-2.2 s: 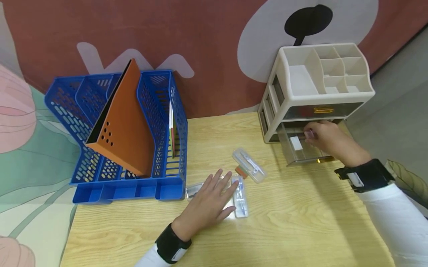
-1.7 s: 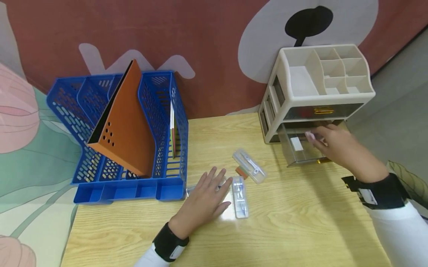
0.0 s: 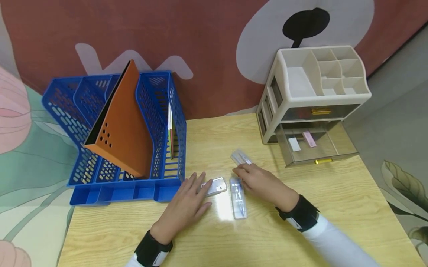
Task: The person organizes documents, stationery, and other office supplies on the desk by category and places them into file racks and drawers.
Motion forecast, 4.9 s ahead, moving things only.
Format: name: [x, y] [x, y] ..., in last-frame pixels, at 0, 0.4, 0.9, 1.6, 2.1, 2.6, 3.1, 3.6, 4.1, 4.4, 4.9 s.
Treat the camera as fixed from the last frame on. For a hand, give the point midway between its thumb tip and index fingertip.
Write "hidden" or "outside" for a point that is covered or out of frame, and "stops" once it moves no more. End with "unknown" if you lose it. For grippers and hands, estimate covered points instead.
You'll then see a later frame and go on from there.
left hand: [213, 192] [213, 194] [213, 195] [213, 194] [217, 190] [224, 187] [236, 189] [243, 191] [243, 191] unknown
right hand: [238, 176] [238, 174] [238, 178] [237, 178] [245, 176] [256, 172] [298, 148] [322, 137] stops

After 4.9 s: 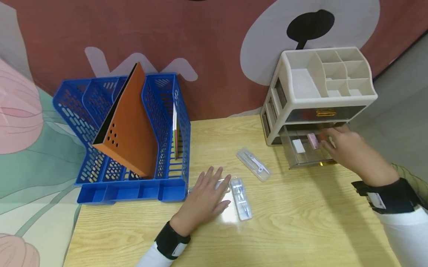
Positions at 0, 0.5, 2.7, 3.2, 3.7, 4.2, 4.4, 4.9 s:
translucent middle drawer with gold handle: [320, 148] [320, 148] [321, 145] [317, 139] [312, 132] [311, 129] stops
left hand: [232, 189] [227, 190] [223, 192] [222, 197] unknown
right hand: [324, 139] [325, 145] [337, 158] [330, 148] [323, 136] [318, 127] [319, 127] [315, 137]

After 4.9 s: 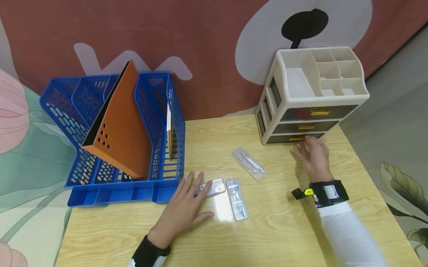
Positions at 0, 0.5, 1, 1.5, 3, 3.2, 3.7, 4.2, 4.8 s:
translucent bottom drawer with gold handle: [295, 139] [296, 138] [296, 140] [300, 148] [302, 153] stops
left hand: [214, 199] [216, 194] [218, 188] [220, 188] [214, 187] [213, 188] [213, 190] [210, 188] [213, 181]
right hand: [309, 136] [300, 137] [302, 142] [308, 159] [328, 166] [318, 166] [280, 168] [252, 174] [245, 172]

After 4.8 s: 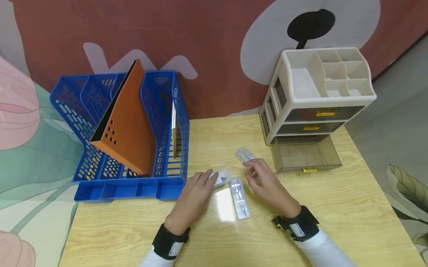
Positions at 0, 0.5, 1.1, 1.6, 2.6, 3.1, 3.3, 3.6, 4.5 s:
clear compass case with white and red label: [216, 181] [221, 174] [228, 178] [233, 182] [246, 171] [264, 161] [274, 155] [286, 151] [298, 147]
left hand: [216, 180] [221, 177] [227, 182] [231, 187] [219, 185] [215, 186] [214, 188] [213, 192] [212, 195]
right hand: [248, 171] [238, 170] [233, 177] [233, 183] [254, 176] [276, 167] [285, 162] [297, 158] [305, 155]

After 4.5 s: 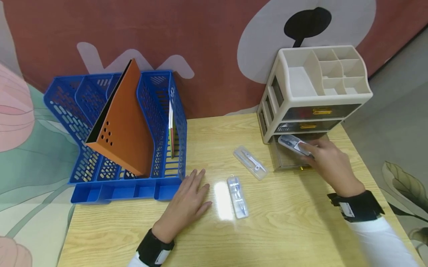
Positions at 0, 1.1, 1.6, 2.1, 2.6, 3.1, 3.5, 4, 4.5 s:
clear compass case with white and red label: [296, 145] [284, 148] stops
left hand: [210, 195] [211, 192] [219, 186] [219, 186] [219, 186] [218, 183] [217, 179] [219, 177] [221, 177]
right hand: [302, 153] [282, 147] [280, 145] [279, 144] [285, 149] [268, 159] [247, 175] [235, 189] [234, 193]

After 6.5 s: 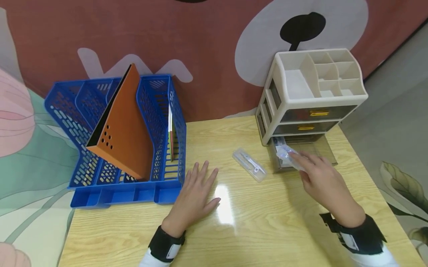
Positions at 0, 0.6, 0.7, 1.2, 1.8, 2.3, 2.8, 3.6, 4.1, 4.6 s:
clear bluish compass case: [291, 157] [306, 150] [307, 149] [302, 145] [295, 149] stops
left hand: [220, 185] [216, 188] [215, 189] [218, 196] unknown
right hand: [298, 163] [311, 156] [312, 154] [307, 148] [295, 147] [294, 147] [296, 148] [257, 159] [247, 164] [246, 167]

